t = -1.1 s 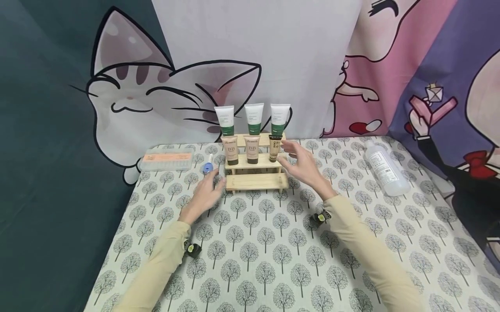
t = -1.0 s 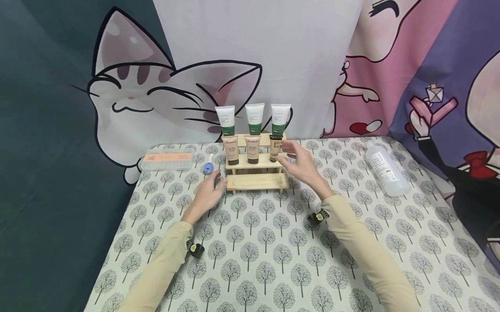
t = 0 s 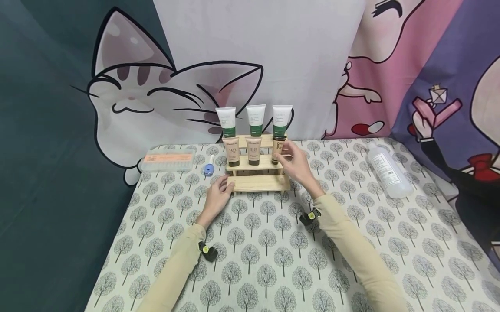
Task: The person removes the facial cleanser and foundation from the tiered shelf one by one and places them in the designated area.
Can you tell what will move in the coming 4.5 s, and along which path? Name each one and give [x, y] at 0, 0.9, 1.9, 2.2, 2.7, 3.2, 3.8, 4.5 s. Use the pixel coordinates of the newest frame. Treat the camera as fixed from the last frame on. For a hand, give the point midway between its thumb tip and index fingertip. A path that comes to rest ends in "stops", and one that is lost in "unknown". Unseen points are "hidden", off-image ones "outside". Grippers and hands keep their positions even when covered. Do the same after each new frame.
small gold foundation tube with black cap: [277, 150] [298, 157] [300, 178] [300, 180] stops
right hand: [276, 151] [298, 158] [301, 179] [301, 180] [305, 178] [295, 167] [266, 153] [255, 151]

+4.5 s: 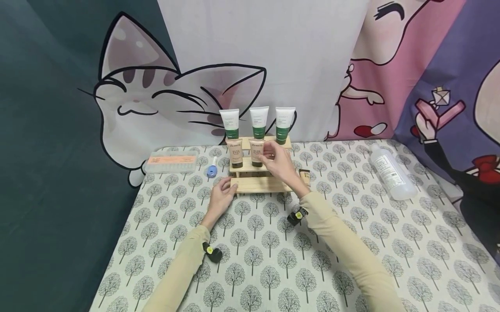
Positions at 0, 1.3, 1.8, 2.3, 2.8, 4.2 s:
beige BB cream tube with black cap: [257, 153] [294, 152] [314, 160] [320, 170] [321, 179] [324, 183]
right hand: [258, 152] [296, 149] [316, 156] [323, 167] [324, 175] [317, 165]

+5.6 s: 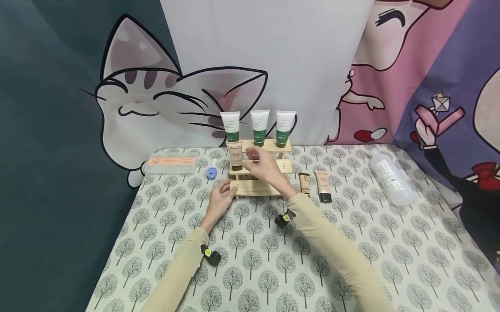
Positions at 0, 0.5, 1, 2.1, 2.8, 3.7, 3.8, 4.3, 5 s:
beige BB cream tube with black cap: [235, 156] [236, 156] [254, 149] [319, 148] [341, 166] [340, 185] stops
right hand: [244, 157] [237, 156] [255, 151] [322, 150] [345, 166] [345, 184] [344, 185] [348, 184] [316, 147]

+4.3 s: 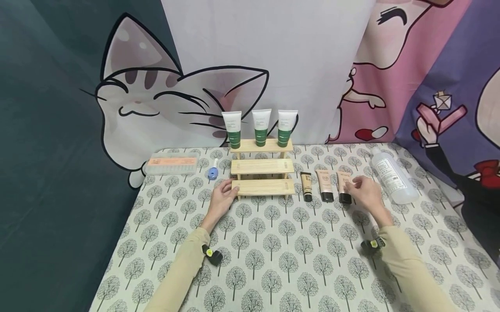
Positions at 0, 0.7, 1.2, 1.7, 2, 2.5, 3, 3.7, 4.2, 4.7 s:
white and green facial cleanser tube: [286, 128] [286, 128] [286, 128] [286, 128] [289, 128] [308, 126] [308, 139] [304, 156] stops
right hand: [350, 183] [317, 146] [294, 133] [285, 133] [288, 132] [307, 131] [309, 143] [305, 157] [305, 158] [308, 149]

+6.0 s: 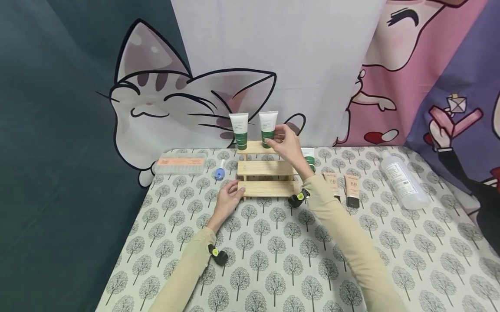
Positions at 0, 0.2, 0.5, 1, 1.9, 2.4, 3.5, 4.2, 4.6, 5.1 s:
white and green facial cleanser tube: [268, 129] [268, 129] [268, 129] [279, 125] [310, 123] [324, 128] [329, 151] [329, 156] [327, 160] [327, 161]
right hand: [270, 134] [269, 133] [270, 133] [280, 129] [312, 127] [325, 132] [331, 154] [331, 158] [331, 159] [331, 150]

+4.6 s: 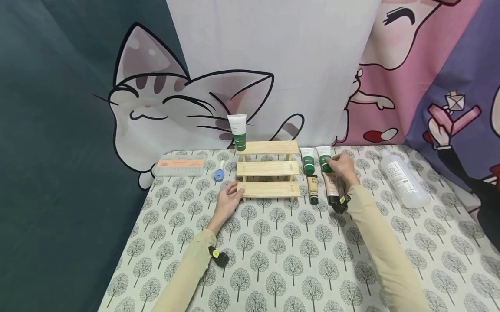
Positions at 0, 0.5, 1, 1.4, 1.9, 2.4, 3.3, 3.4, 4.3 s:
white and green facial cleanser tube: [238, 132] [238, 132] [238, 132] [238, 132] [238, 132] [238, 132] [245, 130] [248, 129] [285, 118]
right hand: [330, 159] [329, 150] [311, 136] [287, 132] [259, 131] [242, 134] [246, 133] [249, 132] [285, 123]

